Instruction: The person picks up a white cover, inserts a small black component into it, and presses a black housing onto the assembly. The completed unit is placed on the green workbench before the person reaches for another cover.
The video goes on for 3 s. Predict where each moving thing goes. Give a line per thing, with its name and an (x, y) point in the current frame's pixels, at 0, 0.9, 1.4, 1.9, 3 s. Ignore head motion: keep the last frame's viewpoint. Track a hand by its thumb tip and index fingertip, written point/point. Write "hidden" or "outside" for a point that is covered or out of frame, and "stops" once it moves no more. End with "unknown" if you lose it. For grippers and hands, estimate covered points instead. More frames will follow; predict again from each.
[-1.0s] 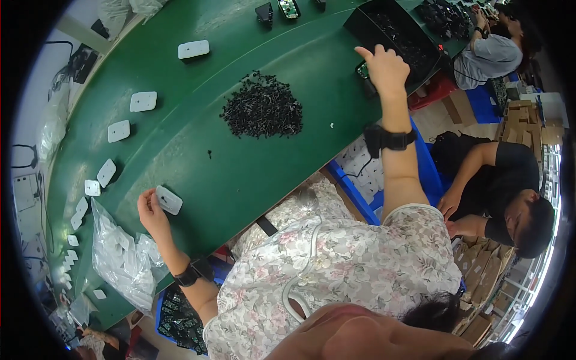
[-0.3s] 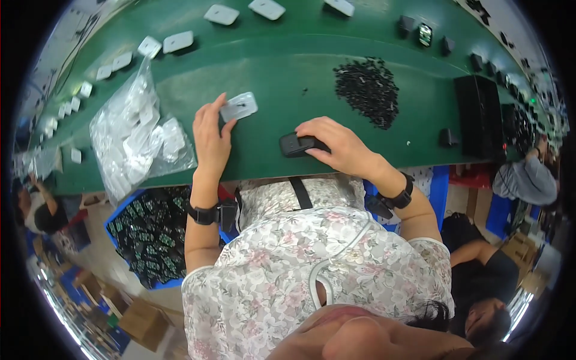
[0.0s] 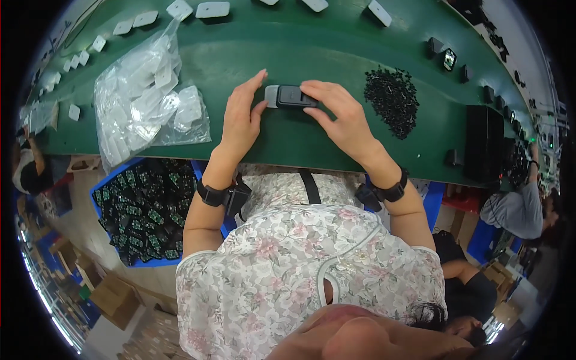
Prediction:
white plastic cover: (274, 96) (286, 86) (295, 80) (405, 43) (392, 34)
black plastic housing: (295, 96) (284, 103) (287, 68) hidden hidden
left hand: (264, 104)/(268, 75) (256, 115)/(276, 92) (286, 93)/(282, 80) (248, 114)/(247, 97) (177, 97)/(160, 81)
right hand: (311, 111)/(306, 91) (302, 111)/(288, 94) (305, 82)/(302, 56) (406, 39)/(400, 23) (385, 89)/(391, 84)

